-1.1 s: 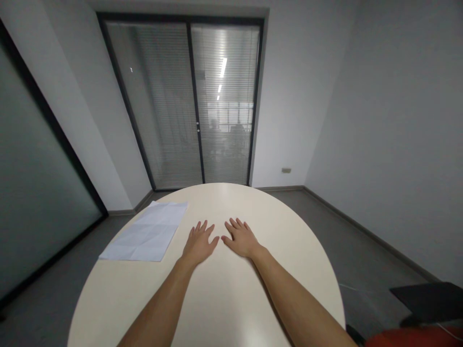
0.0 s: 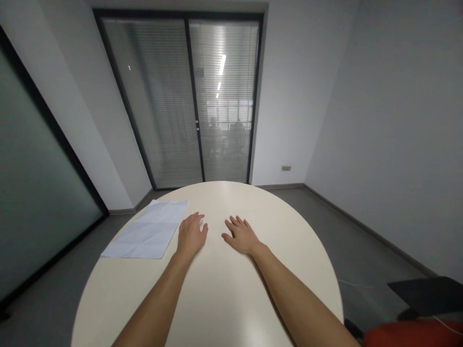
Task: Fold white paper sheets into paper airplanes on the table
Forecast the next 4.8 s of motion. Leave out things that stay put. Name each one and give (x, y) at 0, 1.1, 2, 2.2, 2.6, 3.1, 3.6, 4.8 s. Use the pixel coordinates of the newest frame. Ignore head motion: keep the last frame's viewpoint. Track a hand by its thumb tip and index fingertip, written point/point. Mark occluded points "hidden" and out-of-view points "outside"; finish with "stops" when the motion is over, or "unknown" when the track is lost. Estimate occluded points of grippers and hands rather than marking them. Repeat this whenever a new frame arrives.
white paper sheet: (148, 229) (147, 229) (223, 232) (235, 239) (242, 244) (241, 245) (237, 246) (229, 237)
left hand: (204, 224)/(203, 216) (173, 223)/(173, 228) (240, 253)/(237, 261) (225, 236)/(226, 229) (225, 243)/(224, 230) (226, 243)/(224, 229) (224, 243)/(218, 227) (212, 235)/(212, 224)
right hand: (223, 235)/(226, 221) (227, 235)/(228, 222) (230, 225)/(226, 216) (229, 233)/(228, 222) (225, 234)/(222, 225) (232, 227)/(231, 218) (246, 220)/(253, 212) (222, 237)/(225, 224)

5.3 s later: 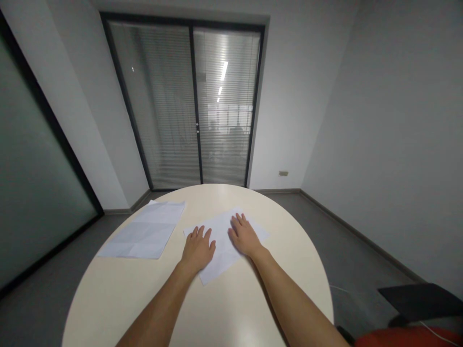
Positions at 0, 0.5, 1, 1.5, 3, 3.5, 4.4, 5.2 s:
white paper sheet: (224, 243) (224, 244) (225, 236) (217, 227) stops
left hand: (212, 241)/(210, 230) (216, 243)/(212, 232) (217, 245)/(216, 232) (216, 244)/(216, 232) (218, 252)/(217, 238) (204, 246)/(206, 244) (199, 227)/(200, 231) (198, 228)/(194, 232)
right hand: (230, 230)/(233, 218) (238, 226)/(240, 215) (226, 238)/(227, 225) (219, 261)/(219, 231) (226, 250)/(223, 238) (228, 244)/(227, 242) (235, 225)/(240, 232) (240, 221)/(240, 225)

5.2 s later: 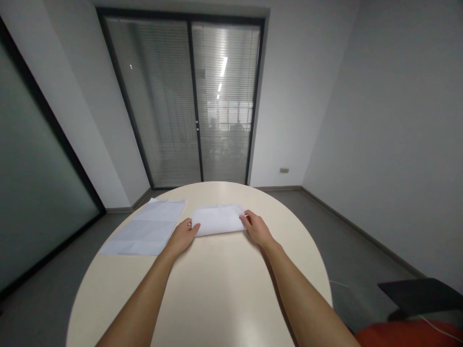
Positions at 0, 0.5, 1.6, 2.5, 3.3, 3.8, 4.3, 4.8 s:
white paper sheet: (218, 221) (218, 217) (219, 216) (218, 222) (222, 231) (226, 235) stops
left hand: (199, 225)/(196, 228) (198, 227)/(196, 227) (198, 227)/(197, 221) (196, 227)/(195, 219) (218, 242)/(217, 227) unknown
right hand: (241, 217)/(242, 221) (242, 214)/(240, 215) (242, 221)/(242, 221) (243, 222)/(240, 216) (227, 231)/(223, 224) (234, 228)/(237, 219) (232, 232)/(232, 221) (229, 233)/(233, 220)

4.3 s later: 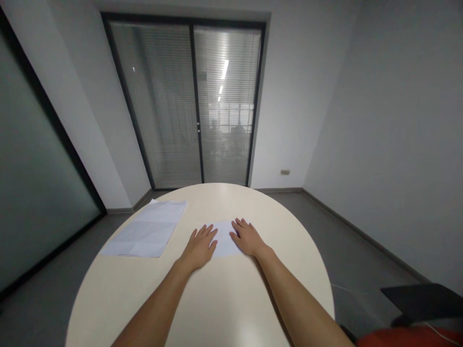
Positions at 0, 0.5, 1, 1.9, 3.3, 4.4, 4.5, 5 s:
white paper sheet: (224, 238) (225, 237) (223, 234) (223, 234) (224, 247) (221, 237) stops
left hand: (215, 241)/(217, 231) (225, 244)/(221, 231) (218, 238)/(218, 227) (215, 236)/(218, 229) (218, 243)/(218, 229) (216, 236)/(214, 226) stops
right hand: (230, 234)/(232, 223) (228, 235)/(232, 223) (225, 237)/(227, 224) (229, 232)/(228, 226) (225, 241)/(219, 230) (226, 240)/(221, 229) (223, 249)/(219, 231) (225, 243)/(220, 233)

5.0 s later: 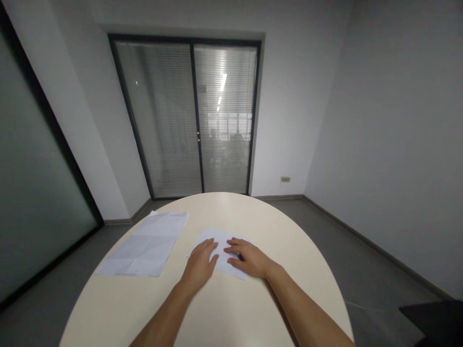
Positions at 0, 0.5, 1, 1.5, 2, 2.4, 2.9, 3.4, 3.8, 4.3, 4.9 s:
left hand: (215, 254)/(218, 244) (219, 262)/(223, 251) (221, 274)/(223, 266) (222, 274)/(221, 269) (223, 269)/(222, 270) (222, 264)/(224, 266) (219, 265)/(224, 256) (221, 267)/(224, 256) (223, 271)/(228, 261) stops
right hand: (228, 262)/(223, 250) (228, 286)/(221, 250) (228, 281)/(223, 252) (229, 286)/(223, 254) (233, 275)/(231, 265) (236, 256)/(237, 262) (237, 252)/(231, 243) (228, 260)/(229, 245) (226, 268)/(230, 243) (238, 254)/(238, 241) (236, 254)/(230, 249)

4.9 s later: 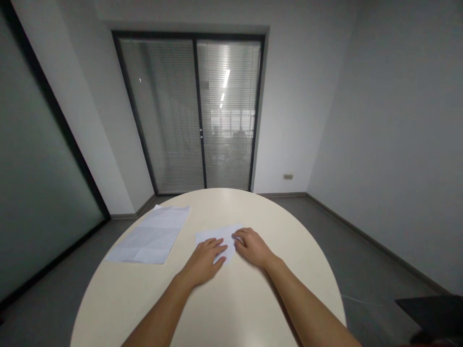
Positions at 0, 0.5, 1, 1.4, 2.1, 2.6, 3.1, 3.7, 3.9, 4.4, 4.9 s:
left hand: (224, 259)/(229, 247) (225, 264)/(229, 248) (227, 261)/(229, 245) (224, 267)/(228, 249) (223, 259)/(228, 252) (221, 247)/(221, 252) (215, 241)/(217, 233) (212, 246)/(218, 226) (212, 247)/(218, 232) (219, 250)/(222, 244) (223, 254)/(223, 242)
right hand: (237, 242)/(232, 238) (238, 244)/(235, 232) (229, 258)/(228, 236) (237, 244)/(231, 237) (234, 247)/(228, 243) (229, 248)/(232, 249) (231, 247)/(230, 249) (232, 250)/(231, 250) (232, 251)/(229, 246) (229, 259)/(225, 252) (231, 258)/(224, 253)

